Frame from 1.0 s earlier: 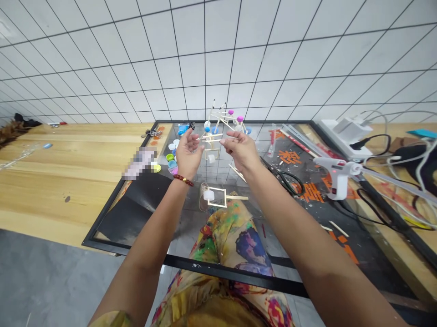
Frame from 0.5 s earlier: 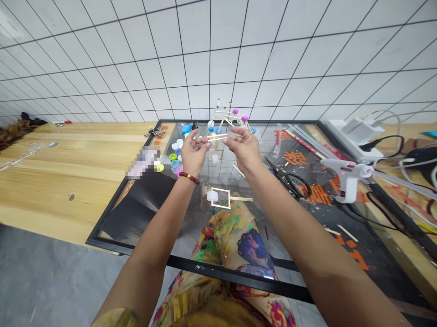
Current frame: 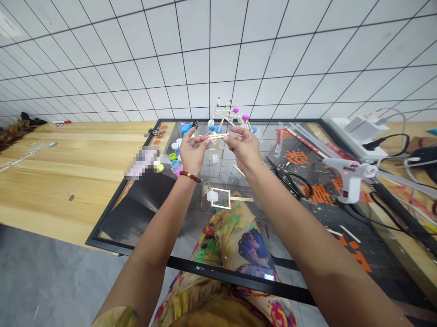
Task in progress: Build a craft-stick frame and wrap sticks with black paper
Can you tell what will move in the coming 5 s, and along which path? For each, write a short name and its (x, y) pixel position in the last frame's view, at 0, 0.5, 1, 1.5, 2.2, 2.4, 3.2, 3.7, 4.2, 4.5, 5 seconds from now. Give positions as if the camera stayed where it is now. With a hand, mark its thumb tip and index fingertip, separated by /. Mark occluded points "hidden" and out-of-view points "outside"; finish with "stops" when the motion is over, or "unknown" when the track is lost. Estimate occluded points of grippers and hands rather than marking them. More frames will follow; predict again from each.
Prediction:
short wooden stick: (218, 137) (218, 136) (218, 137) (224, 142) (266, 193) (281, 184) (297, 192) (287, 227) stops
longer wooden stick: (334, 232) (334, 232) (334, 232) (334, 232) (334, 232) (334, 232) (334, 232) (334, 232) (271, 180) (225, 153) (220, 139)
left hand: (210, 140)/(196, 126) (209, 141)/(197, 129) (211, 139)/(197, 128) (203, 142)/(194, 130) (196, 156)/(190, 148) (195, 155)/(189, 147) (173, 149)/(164, 142) (177, 148)/(167, 142) (198, 154)/(190, 145) (215, 153)/(207, 141) (210, 143)/(200, 131)
right hand: (220, 137)/(232, 130) (220, 137)/(234, 129) (223, 137)/(234, 130) (232, 141)/(237, 134) (279, 195)/(276, 197) (291, 191)/(288, 191) (310, 198)/(308, 198) (328, 219)/(325, 220) (288, 186)/(285, 186) (232, 150)/(233, 149) (225, 139)/(237, 131)

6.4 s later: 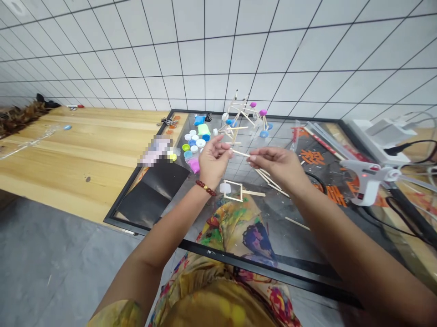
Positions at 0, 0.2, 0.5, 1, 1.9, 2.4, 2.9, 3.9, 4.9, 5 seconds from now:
short wooden stick: (298, 223) (298, 223) (298, 223) (298, 223) (304, 192) (269, 196) (250, 215) (254, 221) stops
longer wooden stick: (240, 153) (258, 177) (320, 195) (353, 214) (348, 218) (345, 221) stops
black scissors: (314, 180) (314, 180) (314, 180) (314, 180) (314, 180) (314, 180) (314, 180) (332, 165) (292, 288) (252, 276)
black paper sheet: (153, 191) (153, 191) (153, 191) (153, 191) (153, 191) (153, 191) (153, 191) (153, 191) (150, 207) (134, 201)
clear and red plastic wrapper: (294, 139) (294, 139) (294, 139) (294, 139) (294, 139) (294, 139) (294, 139) hidden (305, 225) (263, 239)
left hand: (234, 151)/(225, 136) (243, 166)/(237, 147) (228, 164)/(224, 146) (227, 166)/(226, 147) (197, 142)/(189, 131) (221, 162)/(226, 152) (219, 159)/(219, 140) (184, 188)/(178, 163) (174, 243)/(171, 232) (177, 250)/(177, 246)
right hand: (248, 158)/(250, 155) (268, 184)/(265, 185) (325, 209)/(326, 206) (353, 228)/(352, 228) (308, 199)/(307, 197) (278, 200)/(271, 199) (257, 218)/(254, 221) (322, 174)/(317, 172) (251, 268)/(256, 266) (225, 263)/(235, 262)

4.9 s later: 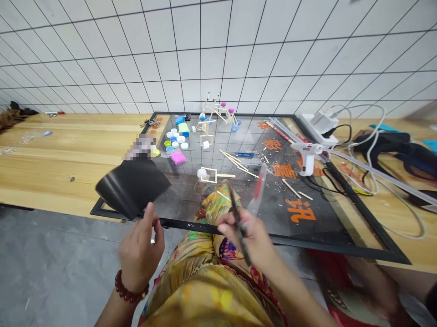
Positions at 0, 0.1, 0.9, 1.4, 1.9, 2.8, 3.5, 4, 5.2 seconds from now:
black scissors: (238, 223) (214, 224) (301, 148) (288, 138) (271, 142) (253, 160) (245, 172) hidden (245, 176)
black paper sheet: (133, 186) (119, 181) (144, 181) (117, 156) (220, 139) (202, 180) (195, 177) stops
clear and red plastic wrapper: (258, 189) (231, 208) (290, 140) (274, 141) stops
left hand: (157, 220)/(151, 202) (161, 225)/(156, 211) (129, 192)/(111, 176) (121, 174)/(92, 155) (206, 152)/(196, 120) (202, 155)/(201, 156) (193, 152)/(194, 153) (196, 156)/(194, 160) (197, 159)/(197, 162)
right hand: (218, 225)/(225, 226) (200, 228)/(210, 228) (285, 156)/(307, 159) (277, 141)/(276, 150) (273, 129)/(254, 146) (238, 166)/(241, 167) (233, 180)/(244, 180) unknown

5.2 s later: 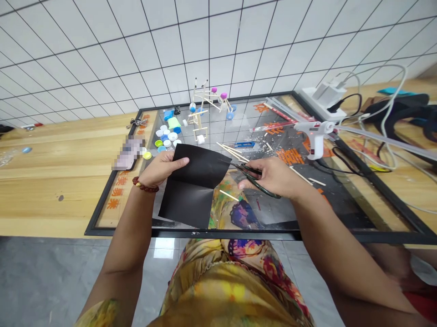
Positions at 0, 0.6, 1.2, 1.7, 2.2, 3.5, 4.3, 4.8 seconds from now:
right hand: (236, 185)/(252, 181) (236, 186)/(250, 180) (237, 185)/(257, 181) (237, 186)/(256, 180) (236, 186)/(258, 182) stops

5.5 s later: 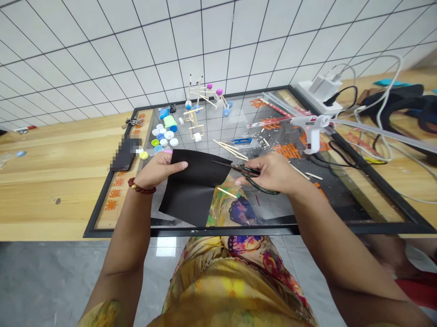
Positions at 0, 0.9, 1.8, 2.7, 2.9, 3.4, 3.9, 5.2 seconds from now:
left hand: (190, 165)/(187, 170) (192, 166)/(192, 169) (194, 169)/(192, 174) (196, 173)/(193, 178) (195, 172)/(192, 178) (197, 174)/(196, 179) stops
right hand: (234, 181)/(257, 180) (233, 182)/(255, 181) (233, 184)/(249, 182) (232, 185)/(249, 183) (232, 185)/(249, 183) (232, 189)/(253, 182) (232, 187)/(248, 183) (233, 188)/(250, 185)

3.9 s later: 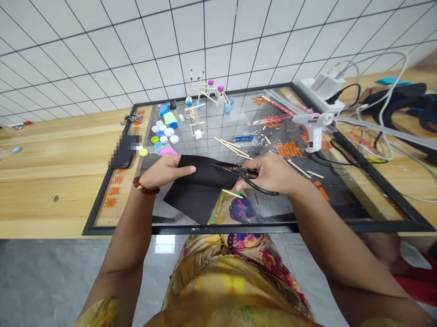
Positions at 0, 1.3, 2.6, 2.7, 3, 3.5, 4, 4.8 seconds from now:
black scissors: (242, 172) (241, 173) (238, 175) (238, 175) (238, 175) (237, 176) (234, 177) (233, 175)
black paper sheet: (199, 186) (200, 188) (203, 190) (203, 190) (203, 190) (203, 191) (203, 192) (208, 191)
left hand: (199, 170)/(197, 175) (199, 169)/(197, 176) (202, 174)/(200, 178) (202, 174)/(201, 179) (202, 175)/(200, 179) (203, 176)/(200, 181) (204, 179)/(197, 185) (204, 173)/(205, 178)

